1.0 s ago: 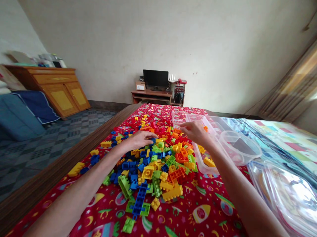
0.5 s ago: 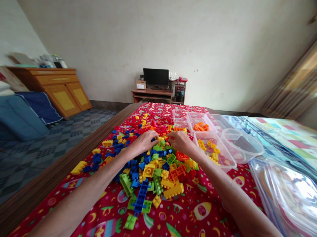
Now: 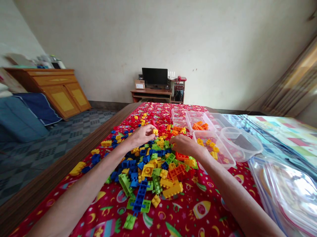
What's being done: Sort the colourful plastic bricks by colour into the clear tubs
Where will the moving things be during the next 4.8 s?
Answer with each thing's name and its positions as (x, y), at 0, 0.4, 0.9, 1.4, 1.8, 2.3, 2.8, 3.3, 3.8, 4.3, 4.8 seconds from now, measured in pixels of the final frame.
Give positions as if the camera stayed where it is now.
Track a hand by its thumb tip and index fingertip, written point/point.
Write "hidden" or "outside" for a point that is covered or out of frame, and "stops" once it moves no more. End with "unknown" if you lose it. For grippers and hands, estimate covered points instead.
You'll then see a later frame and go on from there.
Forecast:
small yellow bricks: (156, 132) (167, 137) (176, 130) (166, 138) (169, 138) (172, 137) (207, 144) hidden hidden hidden hidden
small blue bricks: hidden hidden hidden hidden hidden hidden hidden hidden (150, 140) (158, 138) (170, 143)
left hand: (156, 136)/(156, 133) (165, 140)/(165, 139) (161, 143)/(160, 141) (159, 144)/(157, 144) (159, 139)/(157, 140) (166, 137)/(167, 137) (163, 144)/(166, 139) (149, 144)/(154, 139) (150, 144)/(152, 143) (158, 139)/(156, 138) (166, 140)/(166, 139)
right hand: (174, 147)/(170, 145) (167, 133)/(163, 138) (173, 128)/(177, 135) (164, 136)/(167, 142) (167, 135)/(168, 138) (168, 130)/(169, 133) (203, 130)/(201, 128) (182, 133)/(178, 133) (170, 150)/(165, 149) (172, 149)/(167, 146) (163, 136)/(165, 141)

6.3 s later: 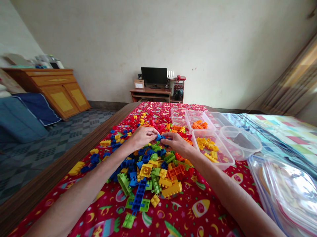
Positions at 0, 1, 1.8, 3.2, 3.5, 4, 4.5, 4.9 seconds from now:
small blue bricks: (160, 138) (177, 120) stops
handful of blue bricks: hidden hidden hidden (165, 144) (165, 144) (165, 145) (164, 140) (166, 136)
left hand: (158, 137)/(160, 138) (157, 138)/(159, 140) (158, 152)/(159, 150) (151, 151)/(153, 151) (151, 152)/(154, 152) (149, 152)/(152, 152) (162, 140)/(164, 129) (145, 150)/(147, 147)
right hand: (160, 141)/(160, 141) (178, 105)/(182, 107) (163, 155)/(160, 150) (162, 139)/(161, 139) (162, 139)/(162, 141) (162, 140)/(163, 143) (159, 135)/(160, 141) (162, 134)/(165, 139)

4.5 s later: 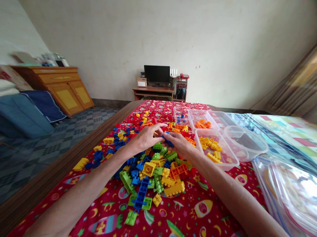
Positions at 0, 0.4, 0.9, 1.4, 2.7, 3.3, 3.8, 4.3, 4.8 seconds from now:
handful of blue bricks: (167, 138) (169, 134) (169, 135) (167, 137) (181, 117) stops
left hand: (165, 138)/(167, 127) (147, 148)/(149, 145) (150, 144)/(151, 142) (163, 135)/(164, 132) (156, 134)/(160, 134) (159, 145)/(161, 143) (160, 138)/(159, 138) (168, 138)/(167, 133) (159, 131)/(162, 131)
right hand: (162, 134)/(163, 139) (165, 133)/(168, 137) (165, 133)/(166, 137) (164, 135)/(163, 137) (182, 106)/(182, 108) (171, 146)/(167, 139) (169, 139)/(167, 136) (169, 131)/(166, 133) (165, 130)/(167, 132)

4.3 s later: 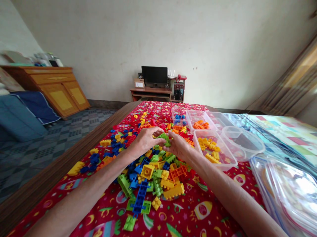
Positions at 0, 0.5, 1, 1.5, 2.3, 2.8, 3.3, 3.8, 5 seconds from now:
handful of green bricks: (164, 138) (167, 138) (174, 136) (169, 140) (171, 137) (169, 137) (168, 138) (214, 107) (224, 125)
left hand: (167, 139)/(166, 134) (158, 132)/(161, 132) (156, 144)/(158, 138) (161, 132)/(162, 129) (162, 135)/(163, 133) (158, 135)/(158, 133) (163, 134)/(164, 132) (163, 141)/(164, 139) (155, 159)/(160, 156)
right hand: (167, 132)/(164, 135) (164, 132)/(166, 134) (170, 129)/(172, 130) (166, 129)/(166, 134) (165, 136)/(170, 133) (162, 139)/(168, 134) (161, 140)/(167, 135) (214, 113)/(212, 108) (172, 161)/(166, 160)

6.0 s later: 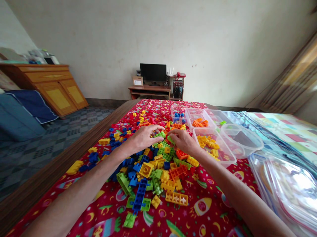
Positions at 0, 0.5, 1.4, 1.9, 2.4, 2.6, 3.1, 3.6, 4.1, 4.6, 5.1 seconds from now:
handful of green bricks: (170, 139) (173, 138) (168, 141) (201, 108) (221, 123) stops
heap of mixed-colour bricks: (156, 174) (156, 174) (156, 174) (156, 174) (156, 174) (156, 174) (156, 170) (154, 163) (153, 150) (154, 156) (155, 158)
long yellow bricks: hidden hidden hidden hidden hidden hidden hidden hidden (157, 139) (157, 138) (160, 131)
left hand: (163, 139)/(165, 130) (162, 139)/(165, 131) (166, 135)/(165, 130) (161, 132)/(163, 134) (162, 141)/(164, 140) (171, 153)/(174, 148) (181, 196)/(191, 184) (166, 151)/(172, 143) (155, 130)/(158, 125) (159, 140)/(160, 135) (160, 133)/(156, 131)
right hand: (168, 136)/(165, 138) (168, 132)/(167, 134) (161, 139)/(159, 137) (195, 110)/(192, 110) unknown

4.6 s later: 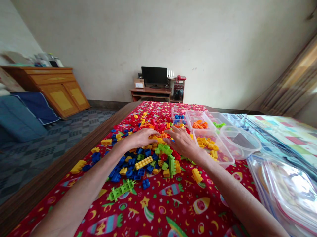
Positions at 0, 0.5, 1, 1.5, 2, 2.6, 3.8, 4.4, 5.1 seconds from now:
long yellow bricks: (158, 139) (160, 132) (174, 133) (174, 131) (188, 123) (205, 142) (205, 142) (205, 142) hidden
handful of yellow bricks: hidden hidden hidden hidden hidden hidden (167, 139) (167, 135) (184, 126)
left hand: (159, 141)/(160, 136) (160, 134)/(157, 132) (167, 140)/(164, 136) (167, 132)/(163, 132) (148, 137)/(150, 133) (152, 133)/(153, 129) (141, 141)/(147, 135) (161, 131)/(161, 126) (158, 128)/(158, 112)
right hand: (166, 140)/(165, 134) (177, 144)/(168, 142) (180, 132)/(173, 124) (172, 135)/(169, 124) (190, 126)/(185, 115) (202, 125)/(200, 122) (172, 141)/(170, 139) (169, 141)/(166, 132) (185, 129)/(186, 128)

